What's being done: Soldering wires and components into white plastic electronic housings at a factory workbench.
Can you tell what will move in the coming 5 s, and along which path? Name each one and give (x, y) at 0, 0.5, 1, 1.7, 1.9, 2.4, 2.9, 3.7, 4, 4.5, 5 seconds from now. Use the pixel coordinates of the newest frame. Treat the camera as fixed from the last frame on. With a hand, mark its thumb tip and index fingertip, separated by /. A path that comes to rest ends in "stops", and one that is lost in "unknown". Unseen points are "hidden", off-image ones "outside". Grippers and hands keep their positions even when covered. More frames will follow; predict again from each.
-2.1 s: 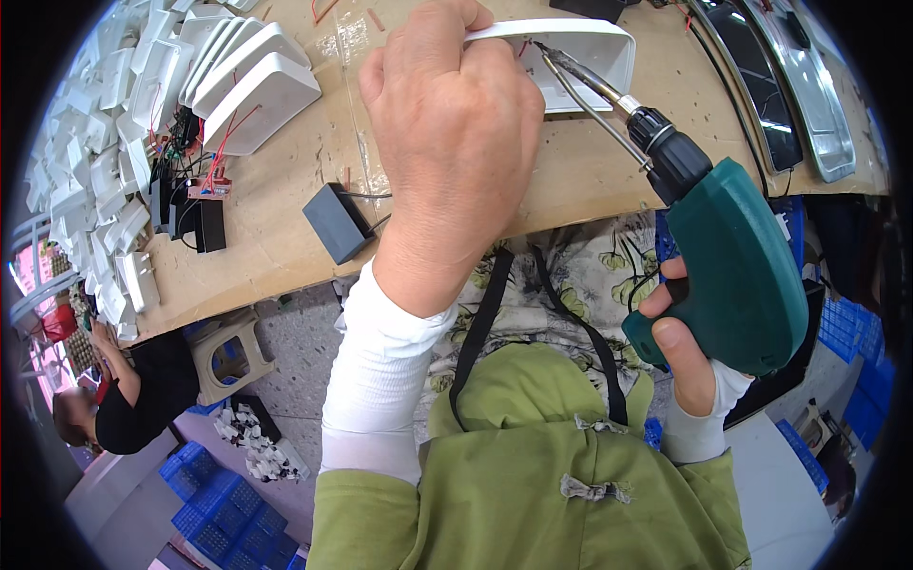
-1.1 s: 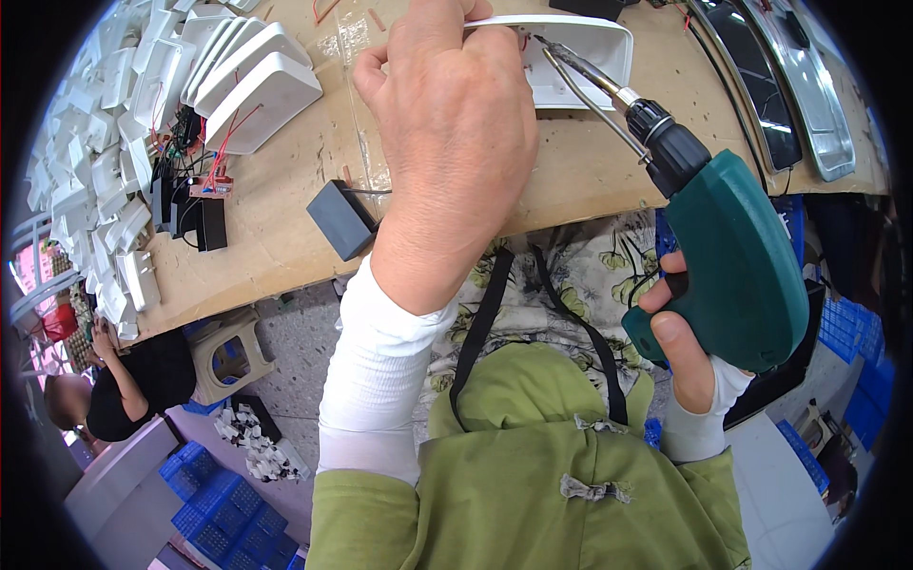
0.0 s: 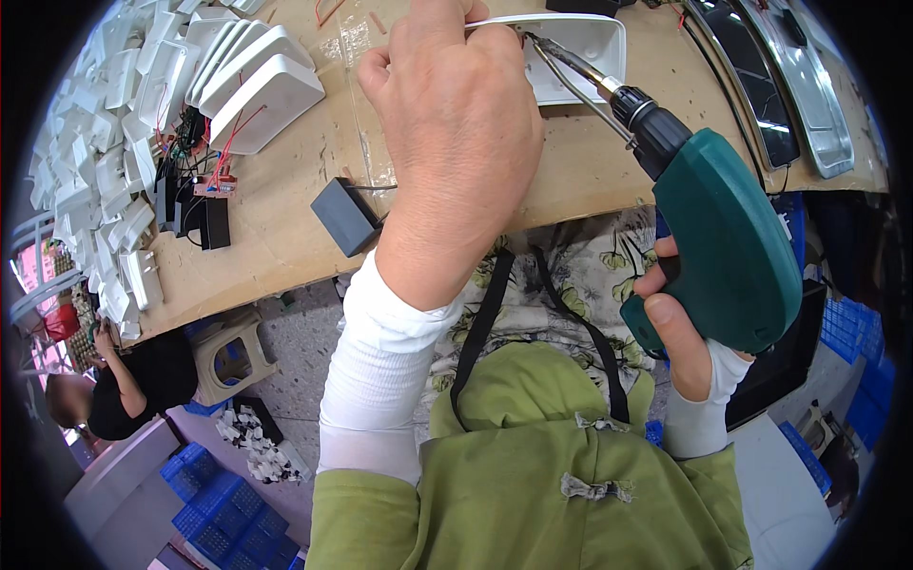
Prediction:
green soldering gun: (712, 218) (711, 217) (713, 222) (710, 216) (708, 217) (706, 225) (764, 258) (722, 104) (720, 104) (718, 104) (710, 99)
black box with circuit board and red wires: (347, 217) (347, 217) (347, 216) (346, 216) (346, 216) (346, 217) (341, 221) (346, 219) (349, 213) (351, 215) (333, 192)
right hand: (652, 306)/(677, 229) (652, 302)/(678, 229) (653, 306)/(678, 231) (652, 303)/(678, 227) (652, 306)/(678, 231) (651, 298)/(675, 247) (692, 327)/(714, 236) (749, 131)/(670, 76) unknown

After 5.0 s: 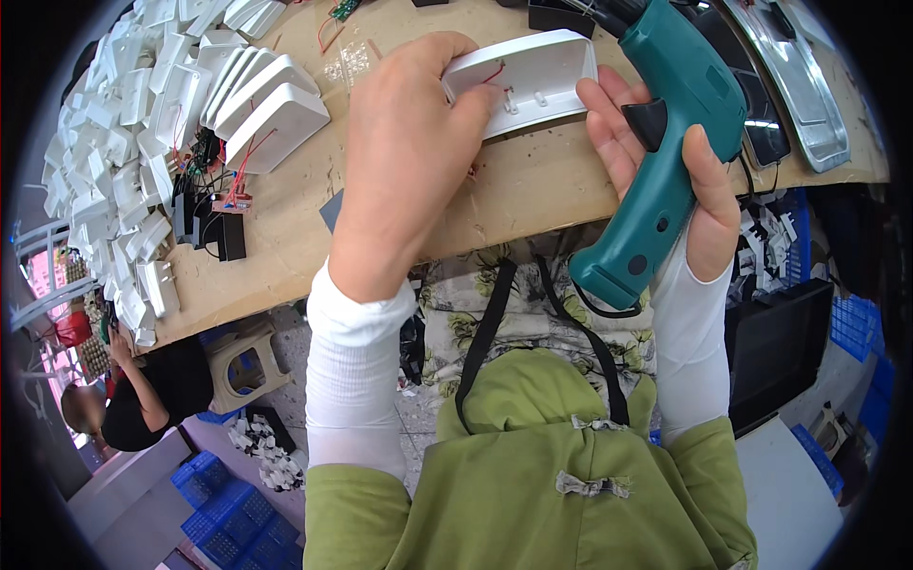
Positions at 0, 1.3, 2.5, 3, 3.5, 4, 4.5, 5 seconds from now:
green soldering gun: (685, 103) (791, 166) (833, 185) (848, 219) (844, 207) (844, 171) (772, 117) (685, 125)
white plastic housing: (521, 84) (204, 102) (196, 102) stops
black box with circuit board and red wires: (334, 212) (229, 242) stops
black box with circuit board and red wires: hidden hidden hidden hidden (393, 25) (272, 22) (319, 149) (384, 209)
left hand: (486, 87)/(470, 65) (201, 124)/(181, 120) (542, 174)/(532, 53) (583, 3)/outside outside outside (336, 164)/(340, 120) (441, 237)/(432, 216)
right hand: (701, 120)/(637, 76) (791, 218)/(748, 135) (834, 240)/(796, 152) (841, 279)/(810, 188) (837, 259)/(810, 180) (841, 246)/(792, 138) (800, 246)/(674, 85) (709, 277)/(579, 126)

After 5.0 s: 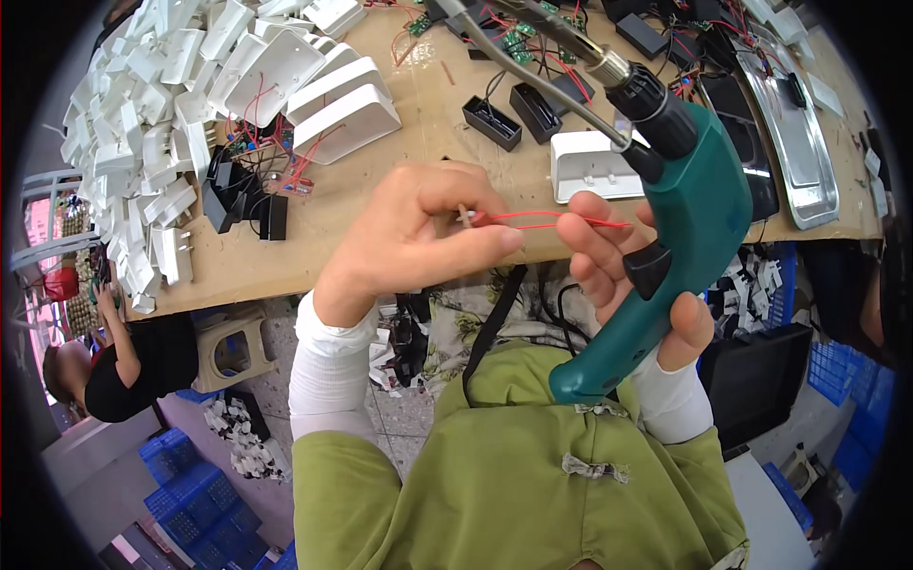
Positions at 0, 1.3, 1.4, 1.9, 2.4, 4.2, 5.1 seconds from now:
green soldering gun: (695, 197) (757, 235) (760, 237) (773, 311) (725, 331) (710, 309) (711, 307)
black box with circuit board and red wires: (468, 218) (391, 179) (398, 180) (406, 179) (422, 176) hidden hidden
left hand: (506, 247)/(495, 229) (532, 223)/(558, 209) (541, 220)/(562, 205) (553, 205)/(557, 194) (576, 183)/(579, 174) unknown

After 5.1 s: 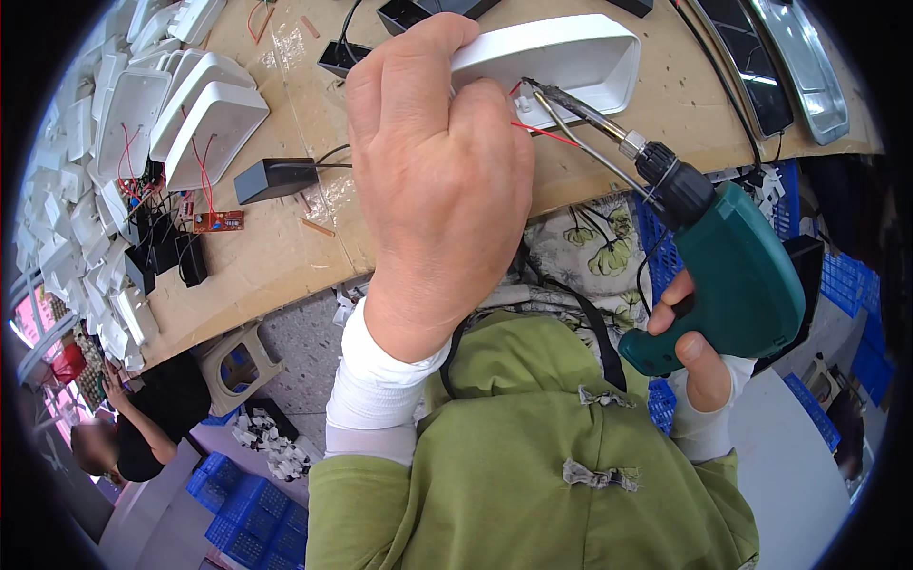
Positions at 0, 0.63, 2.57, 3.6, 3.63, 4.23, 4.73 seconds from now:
right hand: (689, 333)/(681, 273) (688, 336)/(682, 274) (695, 343)/(692, 267) (695, 341)/(698, 259) (695, 341)/(697, 259) (694, 339)/(703, 247) (700, 335)/(710, 245)

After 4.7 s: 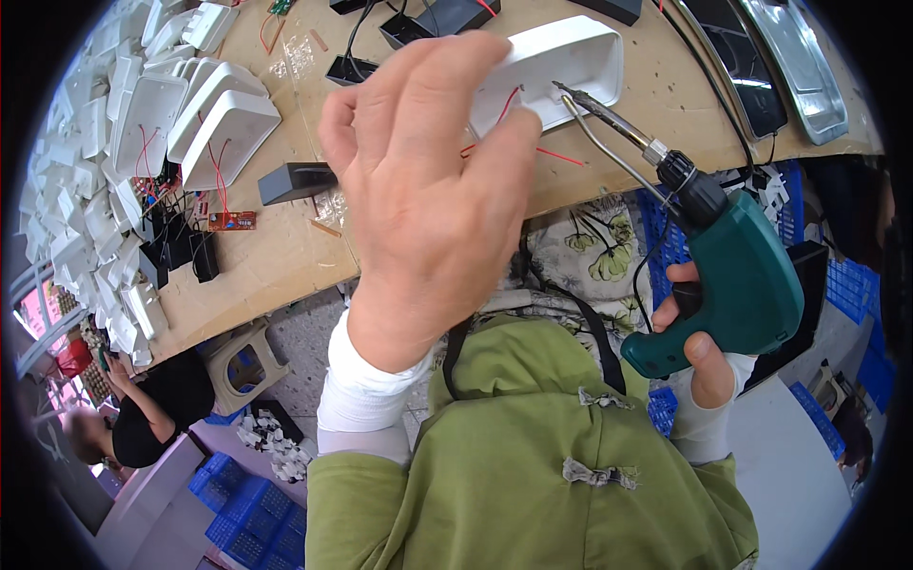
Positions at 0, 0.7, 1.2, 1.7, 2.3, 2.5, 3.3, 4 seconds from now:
green soldering gun: (736, 266) (738, 266) (738, 266) (739, 262) (737, 260) (737, 258) (738, 239) (736, 232)
left hand: (499, 143)/(505, 117) (502, 176)/(544, 148) (510, 193)/(536, 163) (502, 113)/(500, 103) (512, 84)/(515, 85) (509, 80)/(516, 78) (510, 80)/(521, 76) (517, 83)/(530, 79)
right hand: (691, 334)/(703, 246) (695, 333)/(700, 251) (694, 335)/(699, 251) (697, 332)/(705, 244) (691, 334)/(695, 244) (690, 336)/(694, 243) (689, 319)/(693, 229) (691, 312)/(690, 224)

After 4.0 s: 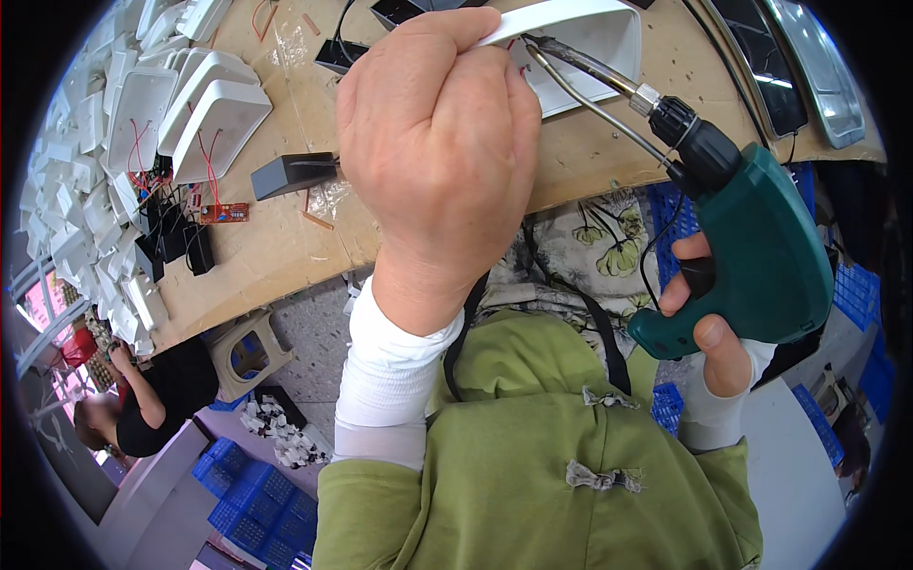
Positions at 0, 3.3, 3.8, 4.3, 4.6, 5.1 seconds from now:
green soldering gun: (756, 238) (753, 241) (764, 251) (795, 290) (817, 289) (820, 288)
right hand: (704, 322)/(707, 225) (693, 323)/(703, 225) (705, 328)/(709, 234) (739, 358)/(733, 271) (761, 353)/(759, 260) (777, 352)/(779, 245)

